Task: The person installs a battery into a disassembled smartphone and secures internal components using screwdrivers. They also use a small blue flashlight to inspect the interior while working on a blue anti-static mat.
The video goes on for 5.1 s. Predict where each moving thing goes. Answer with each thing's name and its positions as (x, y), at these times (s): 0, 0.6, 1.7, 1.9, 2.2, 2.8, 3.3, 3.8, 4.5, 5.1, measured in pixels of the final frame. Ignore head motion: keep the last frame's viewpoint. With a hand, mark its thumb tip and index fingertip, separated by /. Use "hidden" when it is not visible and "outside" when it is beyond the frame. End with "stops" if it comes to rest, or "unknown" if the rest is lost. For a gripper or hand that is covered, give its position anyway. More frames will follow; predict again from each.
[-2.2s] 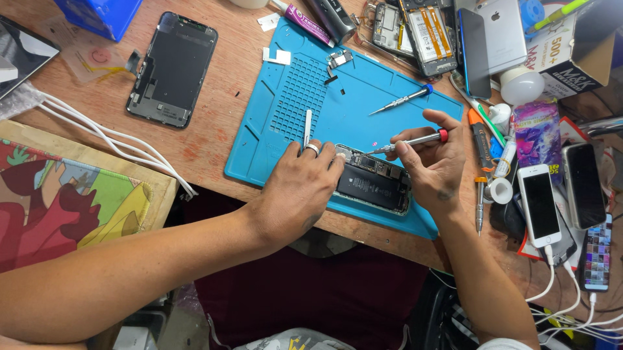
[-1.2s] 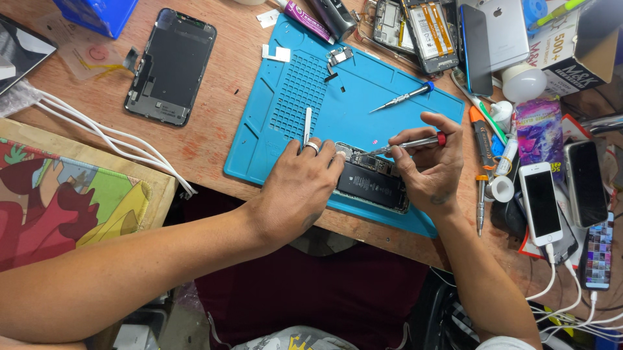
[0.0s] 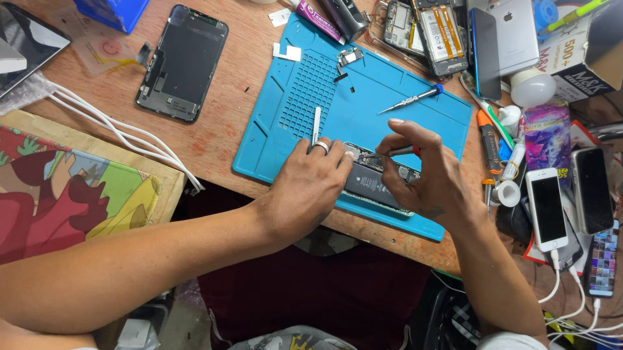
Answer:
right hand: (383, 162)/(397, 122) (375, 154)/(390, 115) (373, 156)/(388, 138) (370, 159)/(387, 139) (370, 160)/(385, 142) (371, 161)/(389, 142) stops

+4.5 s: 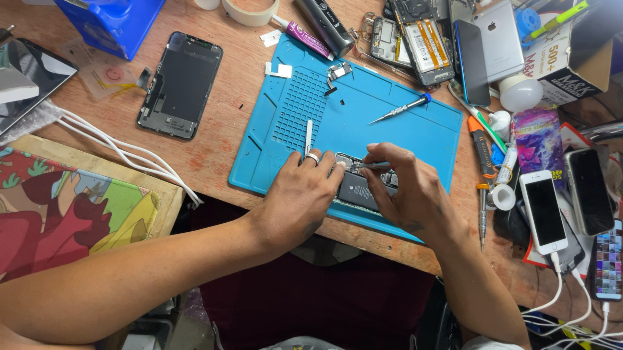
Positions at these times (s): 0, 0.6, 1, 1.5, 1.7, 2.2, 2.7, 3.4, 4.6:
silver precision screwdriver with red cap: (377, 165) (377, 166) (377, 166) (379, 163) (381, 162) (387, 161) (399, 156) (340, 143) (375, 128)
left hand: (314, 196)/(331, 165) (315, 192)/(331, 165) (315, 194)/(331, 165) (315, 194)/(330, 166) (314, 195)/(331, 166) (314, 196)/(331, 166) (320, 205)/(338, 164) (348, 248)/(349, 242) (354, 221)/(347, 221)
right hand: (365, 171)/(378, 151) (365, 171)/(378, 152) (364, 172)/(378, 152) (364, 170)/(380, 145) (362, 171)/(382, 141) (364, 167)/(386, 138) (379, 157)/(417, 133) (325, 151)/(348, 119) (361, 135)/(396, 101)

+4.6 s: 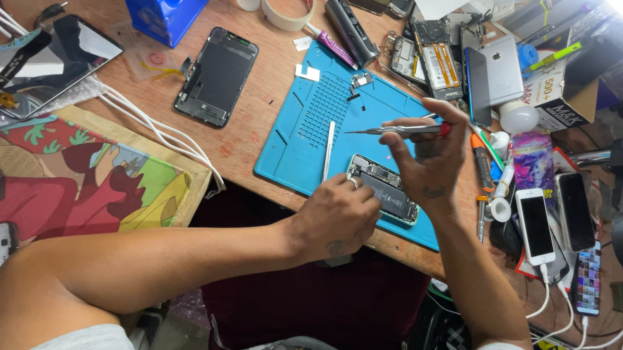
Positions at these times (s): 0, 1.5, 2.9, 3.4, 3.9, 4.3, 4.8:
silver precision screwdriver with red cap: (401, 129) (420, 148) stops
left hand: (371, 215)/(364, 214) (368, 152)/(361, 150) (368, 153)/(365, 151) stops
right hand: (387, 134)/(424, 107) (414, 150)/(450, 125) (414, 149)/(443, 121) (415, 149)/(441, 120) (416, 149)/(438, 123) (416, 150)/(440, 121) (415, 152)/(443, 123)

